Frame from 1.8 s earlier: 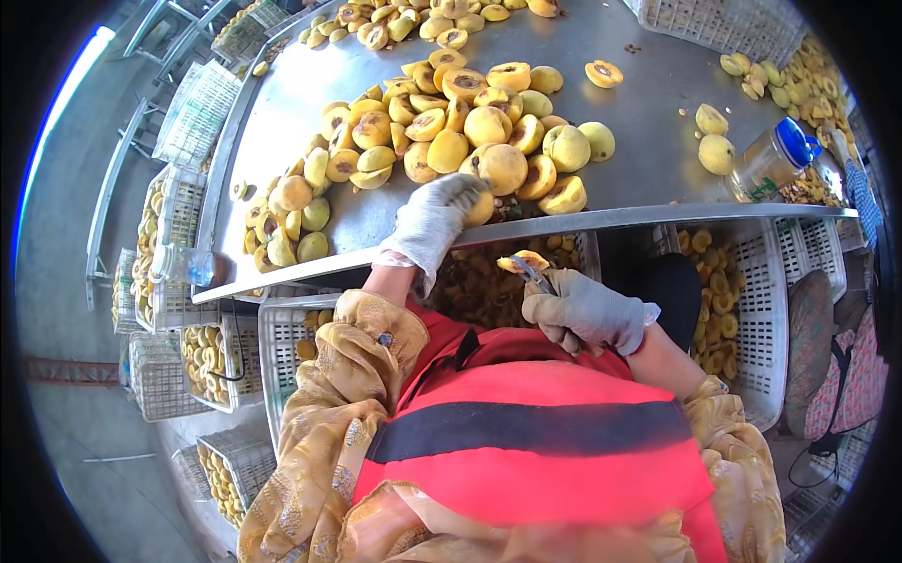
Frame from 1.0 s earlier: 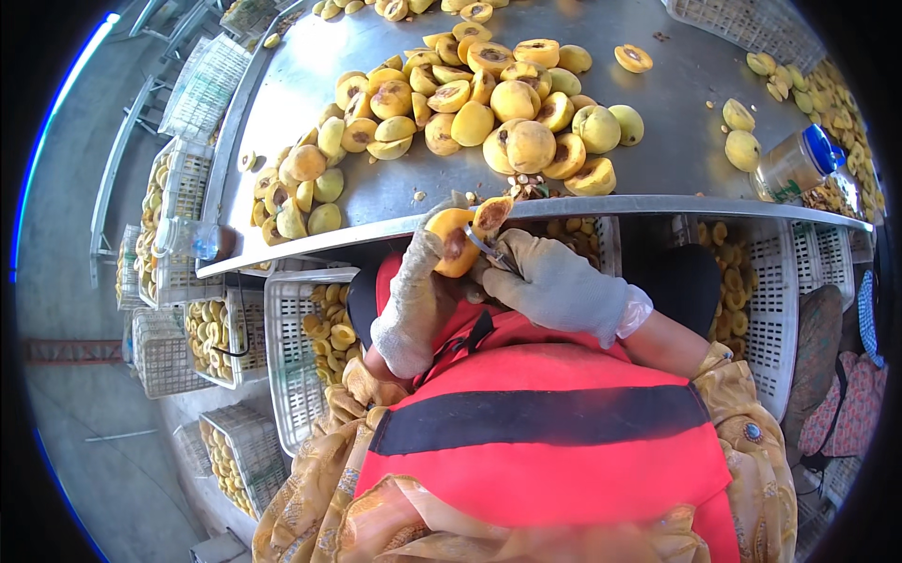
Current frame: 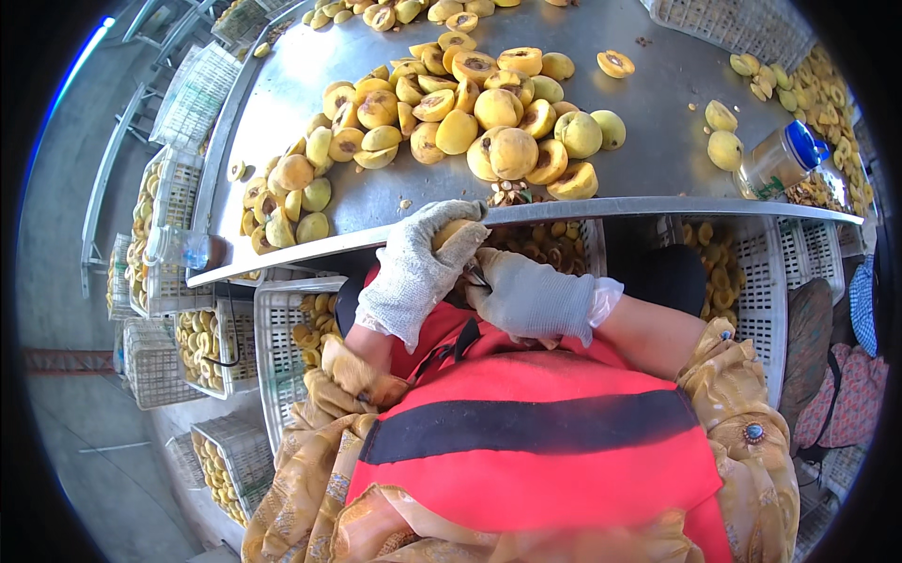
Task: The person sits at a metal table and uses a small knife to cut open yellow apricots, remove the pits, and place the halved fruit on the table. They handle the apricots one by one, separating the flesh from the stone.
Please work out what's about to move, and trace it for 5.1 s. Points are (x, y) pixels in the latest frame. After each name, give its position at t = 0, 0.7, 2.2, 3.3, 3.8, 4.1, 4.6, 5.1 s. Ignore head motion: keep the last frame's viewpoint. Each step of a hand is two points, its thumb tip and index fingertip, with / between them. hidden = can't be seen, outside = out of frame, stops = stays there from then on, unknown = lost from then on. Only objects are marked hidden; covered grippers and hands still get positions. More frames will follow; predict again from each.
small metal pitting knife: (476, 277) (511, 262) (482, 234) (480, 260) (494, 236) (488, 251) (513, 263) (562, 246)
yellow apricot half: (513, 152) (513, 152) (454, 189) (474, 233) (457, 202) (461, 210) (287, 292) hidden
yellow apricot half: (481, 158) (481, 158) (481, 158) (481, 158) (481, 158) (481, 158) (481, 158) (510, 154)
left hand: (478, 233)/(472, 218) (331, 227)/(290, 181) (454, 195)/(442, 157) (485, 210)/(511, 201) (431, 187)/(454, 157) (457, 211)/(466, 168) (317, 281)/(298, 246) (512, 175)/(507, 135)
right hand: (467, 300)/(475, 300) (517, 304)/(528, 302) (460, 243)/(467, 232) (481, 287)/(499, 296) (489, 277)/(499, 286) (481, 297)/(486, 308) (522, 308)/(528, 302) (549, 280)/(567, 282)

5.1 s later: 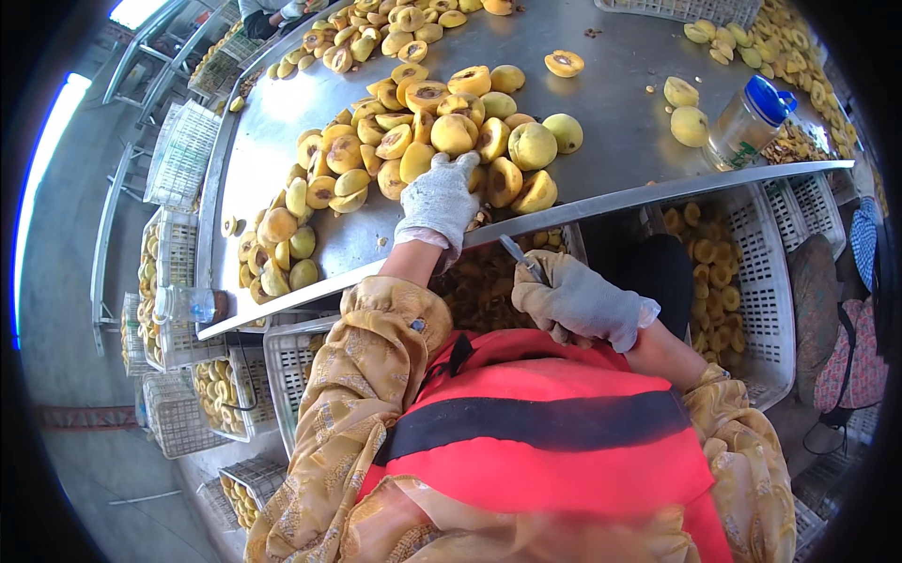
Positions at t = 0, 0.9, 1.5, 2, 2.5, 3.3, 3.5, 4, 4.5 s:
small metal pitting knife: (524, 260) (463, 242) (456, 275) (454, 268) (495, 266) (484, 269) (494, 258) (458, 270) (493, 259)
yellow apricot half: (471, 177) (423, 229) (437, 240) (447, 237) (307, 351) hidden hidden hidden hidden
yellow apricot half: hidden (432, 180) (432, 180) (432, 180) (432, 180) (405, 216) (402, 270) (459, 268) (405, 278)
left hand: (479, 196)/(469, 158) (422, 240)/(393, 193) (434, 217)/(443, 202) (388, 219)/(438, 188) (293, 311)/(283, 296) (372, 217)/(370, 181) (349, 262)/(371, 225) (428, 291)/(447, 245) (385, 286)/(418, 233)
right hand: (516, 295)/(534, 295) (455, 274)/(454, 262) (452, 311)/(457, 316) (452, 307)/(478, 319) (505, 264)/(504, 298) (501, 291)/(498, 305) (499, 255)/(508, 313) (466, 296)/(457, 312) (496, 284)/(503, 299)

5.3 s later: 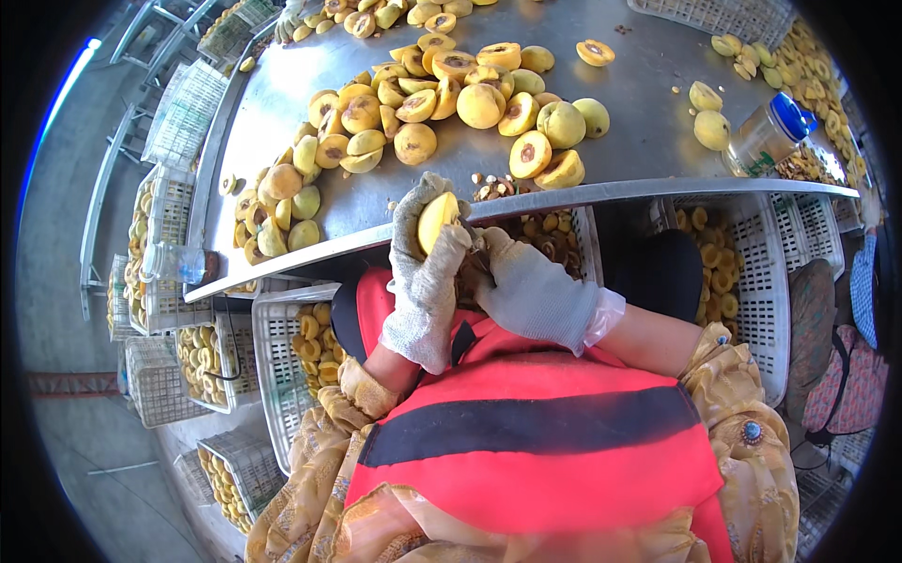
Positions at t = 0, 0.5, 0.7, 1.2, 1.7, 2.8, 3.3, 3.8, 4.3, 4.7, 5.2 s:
small metal pitting knife: (479, 262) (469, 253) (471, 250) (475, 251) (475, 250) (509, 254) (490, 243) (470, 232) (462, 237) (469, 264) (482, 268)
yellow apricot half: (438, 222) (436, 205) (439, 204) (458, 221) (459, 209) hidden hidden hidden hidden hidden hidden
yellow apricot half: (364, 142) (364, 142) (364, 142) (364, 142) (364, 142) (362, 148) (461, 224) (432, 229) (437, 220) (456, 237) (478, 232)
left hand: (455, 230)/(430, 183) (446, 191)/(445, 177) (450, 188)/(451, 178) (472, 202)/(476, 199) (483, 207)/(480, 190) (366, 170)/(339, 142) (448, 250)/(443, 193) (373, 208)/(414, 188) (424, 210)/(425, 183) (451, 213)/(459, 202) (458, 197)/(480, 193)
right hand: (469, 273)/(474, 255) (459, 273)/(462, 271) (461, 273)/(469, 282) (471, 281)/(487, 300) (474, 287)/(487, 299) (521, 283)/(534, 294) (492, 196)/(491, 225) (467, 259)/(482, 244) (461, 271)/(461, 241) (465, 298)/(469, 297) (485, 303)/(504, 308)

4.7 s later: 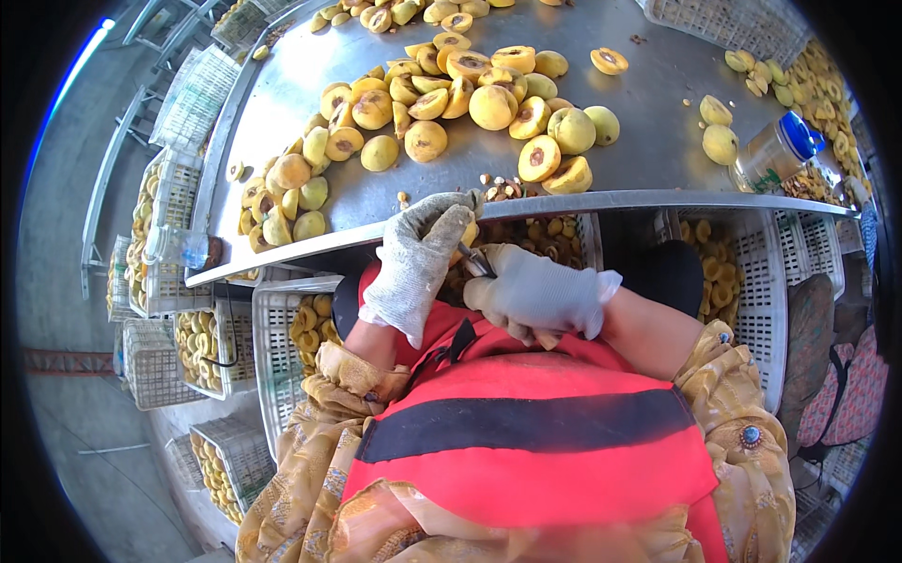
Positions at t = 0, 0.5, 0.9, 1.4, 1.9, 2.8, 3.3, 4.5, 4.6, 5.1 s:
small metal pitting knife: (476, 262) (489, 267) (543, 255) (550, 248) (469, 211) (469, 247) (522, 284) (472, 208) (471, 208) (471, 241)
yellow apricot half: (464, 234) (487, 231) (288, 296) hidden hidden hidden hidden hidden hidden hidden
yellow apricot half: (379, 153) (379, 153) (379, 153) (396, 166) (426, 199) (456, 219) (302, 298) hidden hidden hidden
yellow apricot half: (426, 141) (426, 141) (426, 141) (426, 141) (426, 141) (426, 141) (426, 141) (427, 202) (429, 203) (437, 207)
left hand: (461, 210)/(470, 199) (470, 194)/(492, 192) (309, 226)/(300, 219) (409, 177)/(392, 153) (377, 186)/(424, 161) (457, 197)/(474, 191) (320, 255)/(301, 229) (394, 195)/(407, 154) (407, 199)/(407, 156) (444, 208)/(428, 170)
right hand: (470, 295)/(474, 294) (490, 302)/(509, 308) (549, 299)/(560, 291) (543, 287)/(560, 282) (463, 250)/(473, 247) (460, 285)/(472, 295) (528, 314)/(537, 311) (469, 241)/(480, 237) (467, 240)/(475, 231) (462, 252)/(463, 239)

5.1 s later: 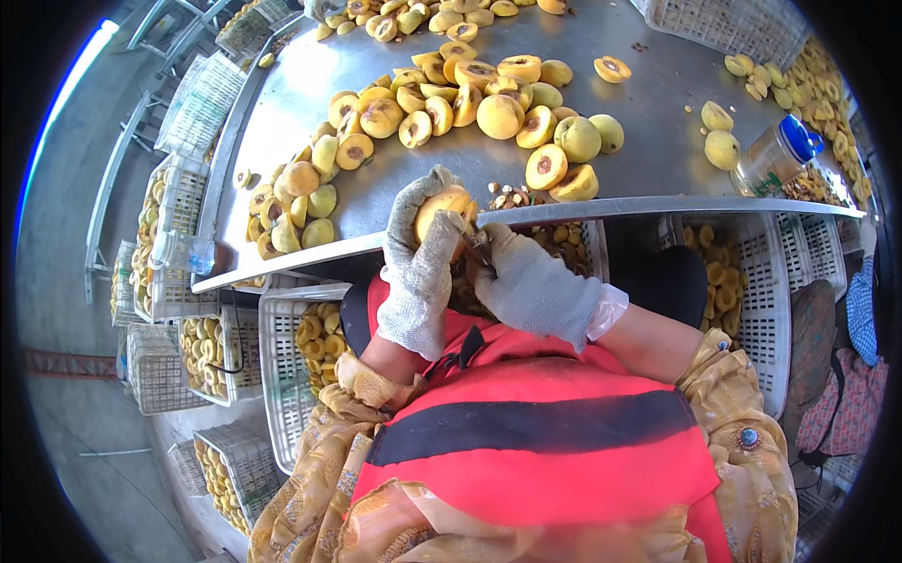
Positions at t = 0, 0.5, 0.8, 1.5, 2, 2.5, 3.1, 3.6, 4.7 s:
small metal pitting knife: (479, 251) (481, 252) (483, 258) (537, 272) (534, 270) (544, 269) (487, 243) (486, 255) (470, 262)
yellow apricot half: (445, 217) (466, 235) (462, 231) (301, 312) hidden hidden hidden hidden hidden
yellow apricot half: (547, 166) (547, 166) (547, 166) (547, 166) (547, 166) (472, 165) (443, 255) (446, 253) (435, 226)
left hand: (453, 218)/(436, 181) (473, 208)/(491, 194) (466, 224)/(482, 195) (288, 293)/(284, 281) (452, 202)/(447, 145) (454, 160)/(454, 134) (392, 240)/(450, 220) (389, 232)/(430, 207) (445, 230)/(427, 195)
right hand: (470, 262)/(470, 248) (479, 286)/(488, 292) (476, 288)/(493, 298) (537, 289)/(547, 309) (548, 267)/(548, 304) (552, 276)/(553, 293) (477, 267)/(485, 279) (479, 280)/(487, 290) (455, 276)/(455, 268)

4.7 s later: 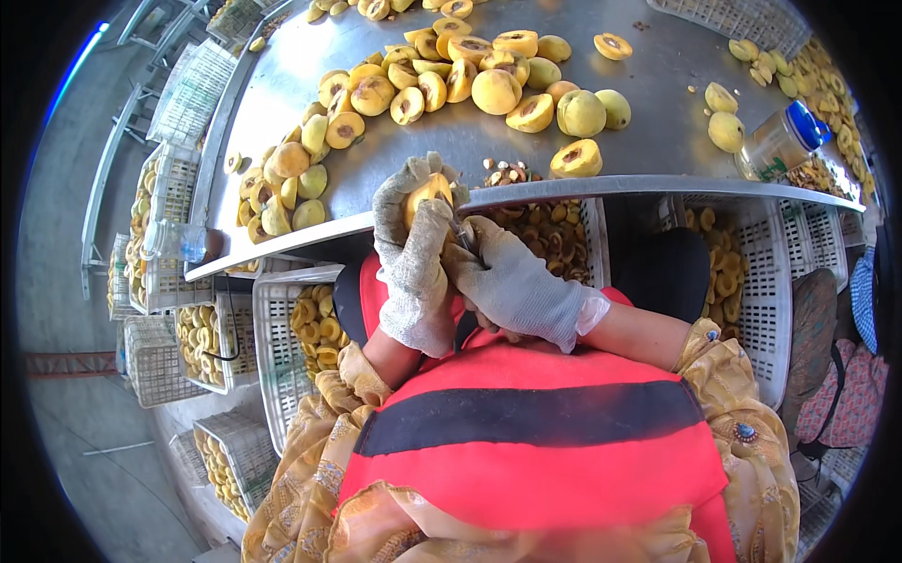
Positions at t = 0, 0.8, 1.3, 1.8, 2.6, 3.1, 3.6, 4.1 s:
small metal pitting knife: (465, 239) (464, 231) (470, 224) (497, 271) (559, 240) (466, 256) (507, 218) (481, 229)
yellow apricot half: (428, 201) (453, 191) (467, 202) (306, 262) hidden hidden hidden hidden
yellow apricot half: (576, 159) (576, 159) (576, 159) (576, 159) (506, 130) (427, 231) (421, 221) (435, 211)
left hand: (439, 206)/(420, 169) (430, 179)/(433, 157) (419, 182)/(462, 161) (308, 240)/(306, 223) (506, 137)/(502, 106) (392, 237)/(417, 183) (388, 215)/(398, 177) (440, 217)/(418, 171)
right hand: (450, 254)/(450, 246) (452, 268)/(454, 269) (479, 270)/(491, 274) (498, 292)/(509, 276) (560, 267)/(562, 263) (473, 281)/(479, 281) (504, 244)/(519, 232) (471, 257)/(482, 266)

